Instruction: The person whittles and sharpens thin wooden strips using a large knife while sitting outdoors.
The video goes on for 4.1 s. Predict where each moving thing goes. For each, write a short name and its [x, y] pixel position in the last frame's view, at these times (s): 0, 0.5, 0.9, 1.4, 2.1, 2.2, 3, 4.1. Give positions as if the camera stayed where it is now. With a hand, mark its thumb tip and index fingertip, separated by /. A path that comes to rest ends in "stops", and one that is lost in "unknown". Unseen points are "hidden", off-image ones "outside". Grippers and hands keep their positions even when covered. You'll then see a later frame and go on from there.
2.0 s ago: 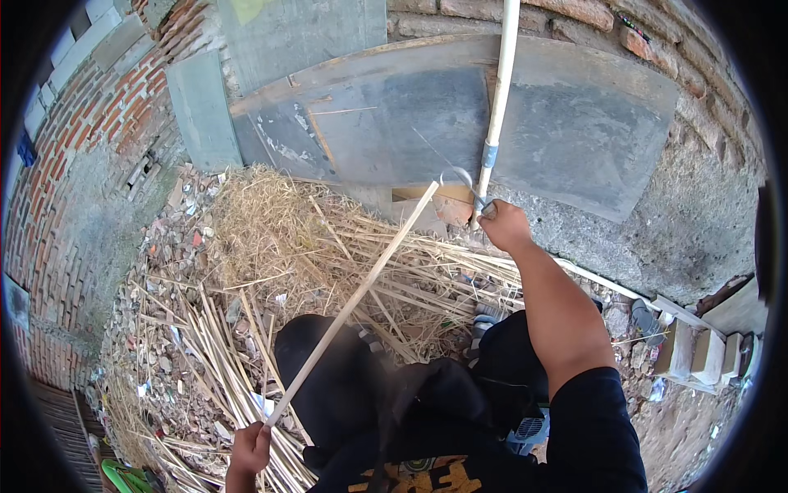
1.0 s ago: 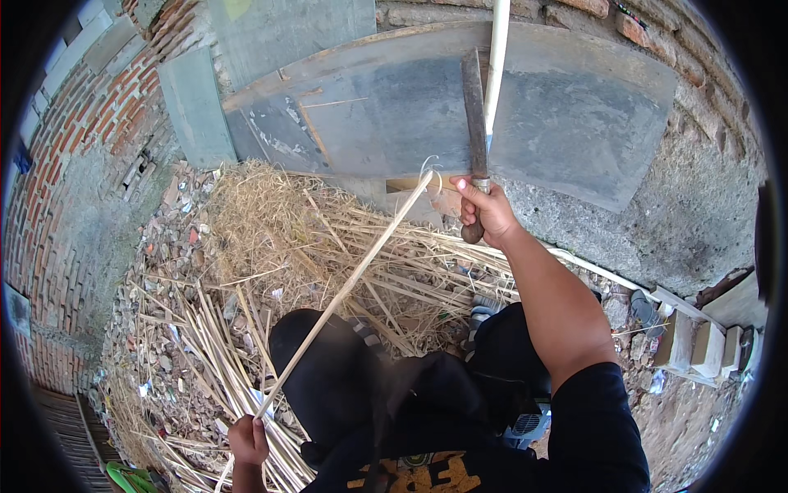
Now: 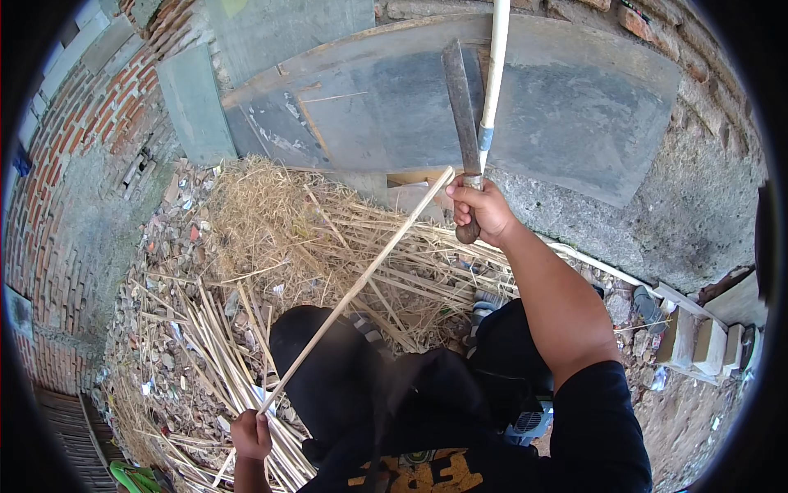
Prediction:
long thin bamboo strip: [340, 308] [337, 306] [342, 307] [345, 309] [345, 298] [339, 294] [337, 321] [347, 323]
large knife with wooden handle: [464, 131] [471, 131] [468, 132] [475, 129] [451, 113] [442, 114] [362, 243] [379, 235]
left hand: [261, 414]/[259, 424] [260, 414]/[259, 426] [262, 415]/[260, 426] [263, 416]/[263, 426] [281, 410]/[288, 417] [284, 409]/[292, 417] [294, 396]/[293, 402] [300, 393]/[294, 397]
right hand: [449, 188]/[454, 187] [460, 174]/[449, 183] [451, 185]/[453, 184] [456, 181]/[461, 181] [455, 181]/[466, 180] [449, 184]/[460, 182] [430, 259]/[427, 246] [442, 249]/[439, 240]

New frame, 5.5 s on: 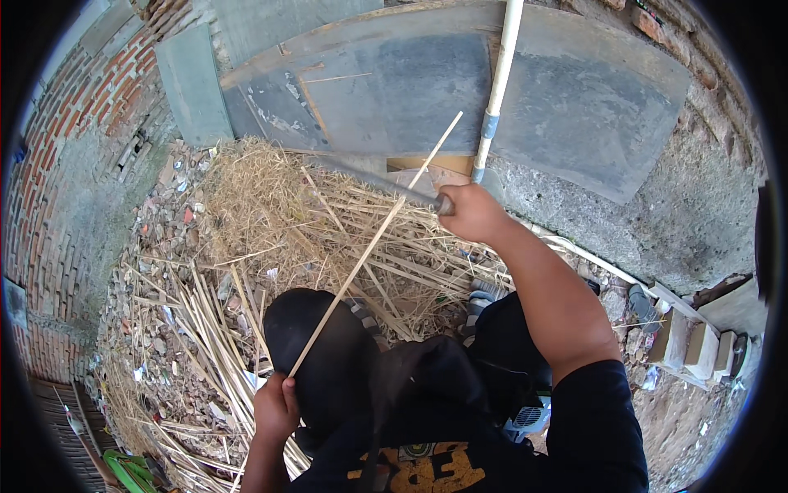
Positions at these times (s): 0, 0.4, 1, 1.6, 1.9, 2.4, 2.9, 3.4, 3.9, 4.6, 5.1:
large knife with wooden handle: [388, 186] [420, 155] [397, 171] [356, 248] [356, 245] [361, 238] [388, 185] [391, 179] [359, 220] [376, 200] [345, 245]
left hand: [290, 378]/[289, 385] [287, 378]/[282, 384] [282, 370]/[279, 385] [291, 385]/[287, 403] stops
right hand: [444, 215]/[443, 205] [458, 200]/[463, 193] [452, 210]/[451, 195] [431, 246]/[428, 233] [429, 250]/[427, 235] [434, 244]/[433, 235] [444, 220]/[439, 206] [446, 214]/[446, 201] [428, 240]/[428, 228] [439, 226]/[437, 214] [417, 247]/[414, 234]

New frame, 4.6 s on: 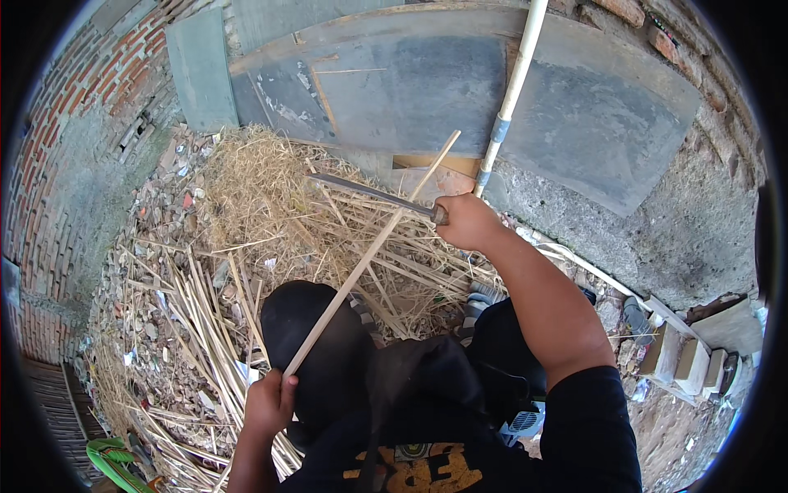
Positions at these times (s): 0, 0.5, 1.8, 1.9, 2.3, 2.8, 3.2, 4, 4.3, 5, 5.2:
large knife with wooden handle: [382, 196] [348, 239] [353, 236] [396, 172] [387, 187] [417, 155] [423, 161] [391, 195] [380, 199] [414, 171] [372, 218]
right hand: [443, 226]/[442, 213] [420, 245]/[418, 232] [424, 249]/[420, 238] [447, 214]/[446, 203] [449, 225]/[448, 214] [453, 213]/[454, 202] [462, 212]/[461, 202] [452, 226]/[448, 214] [443, 225]/[443, 213] [458, 214]/[458, 203] [439, 240]/[435, 225]

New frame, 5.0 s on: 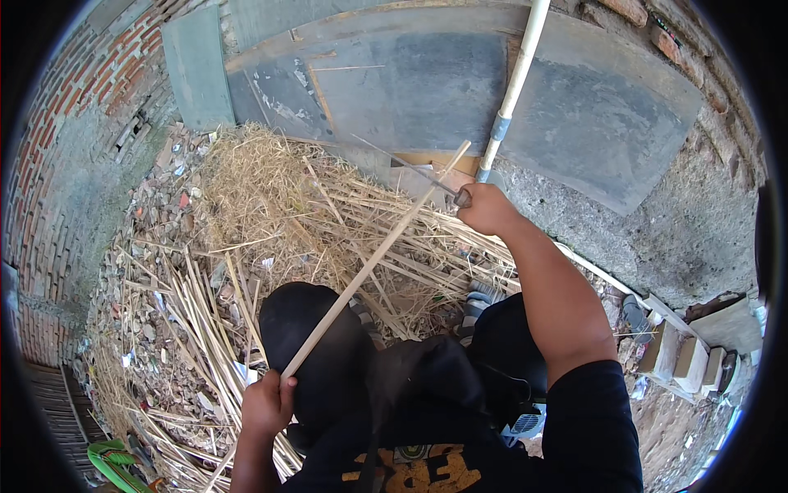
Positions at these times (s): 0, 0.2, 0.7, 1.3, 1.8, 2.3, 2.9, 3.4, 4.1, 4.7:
large knife with wooden handle: [414, 169] [371, 217] [388, 194] [438, 146] [382, 201] [407, 161] [355, 238] [353, 239] [353, 227] [372, 202]
right hand: [459, 213]/[458, 201] [440, 239]/[435, 224] [452, 222]/[451, 210] [472, 201]/[474, 192] [450, 226]/[449, 213] [457, 209]/[455, 195] [434, 237]/[431, 223] [431, 245]/[426, 227] [425, 242]/[422, 230] [434, 233]/[433, 220]

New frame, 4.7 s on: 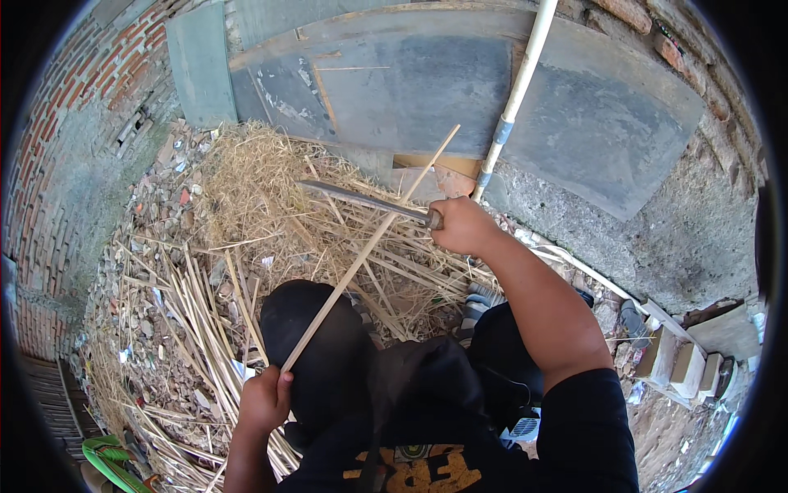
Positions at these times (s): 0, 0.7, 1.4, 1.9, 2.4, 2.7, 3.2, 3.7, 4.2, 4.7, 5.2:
long thin bamboo strip: [337, 293] [343, 296] [342, 300] [344, 294] [336, 298] [331, 304] [331, 301] [335, 296] [329, 299] [320, 293] [327, 294]
large knife with wooden handle: [374, 202] [386, 201] [373, 212] [388, 197] [390, 195] [375, 219] [435, 169] [409, 165] [370, 223] [355, 243] [350, 241]
left hand: [289, 373]/[278, 388] [293, 376]/[278, 388] [291, 378]/[275, 389] [289, 377]/[274, 390] [272, 385]/[265, 401] [266, 387]/[260, 403] [269, 380]/[264, 395] [266, 381]/[263, 400] [282, 386]/[276, 387] [279, 382]/[273, 379] [279, 376]/[277, 383]
right hand: [436, 234]/[435, 221] [449, 230]/[446, 218] [443, 226]/[441, 214] [453, 218]/[450, 207] [452, 227]/[447, 212] [446, 240]/[443, 224] [455, 213]/[457, 204] [453, 220]/[451, 209] [443, 242]/[438, 229] [431, 253]/[427, 238] [425, 254]/[421, 241]

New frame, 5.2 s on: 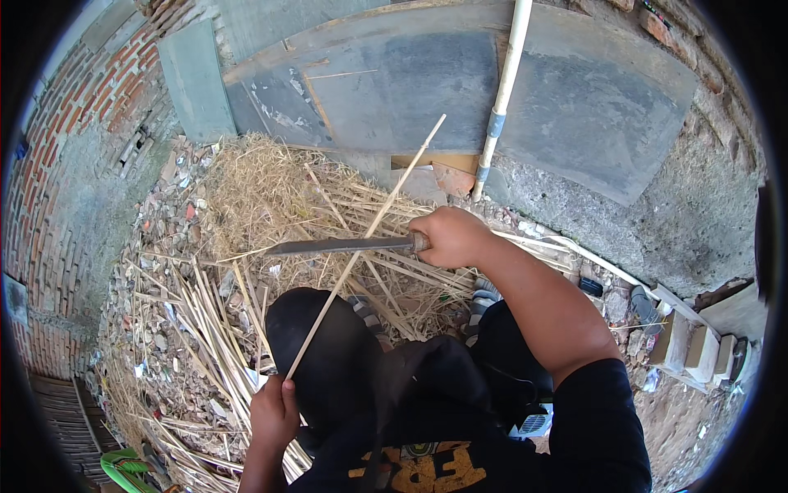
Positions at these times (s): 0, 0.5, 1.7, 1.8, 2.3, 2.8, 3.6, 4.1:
long thin bamboo strip: [332, 297] [345, 301] [339, 297] [342, 296] [348, 304] [349, 302] [346, 298] [342, 294]
large knife with wooden handle: [352, 244] [349, 254] [349, 251] [353, 245] [393, 195] [387, 203] [383, 196] [364, 215]
right hand: [427, 253]/[423, 240] [425, 256]/[423, 243] [424, 254]/[420, 242] [426, 257]/[422, 247] [449, 226]/[449, 218] [448, 231]/[445, 220] [444, 228]/[442, 215] [432, 240]/[431, 228]

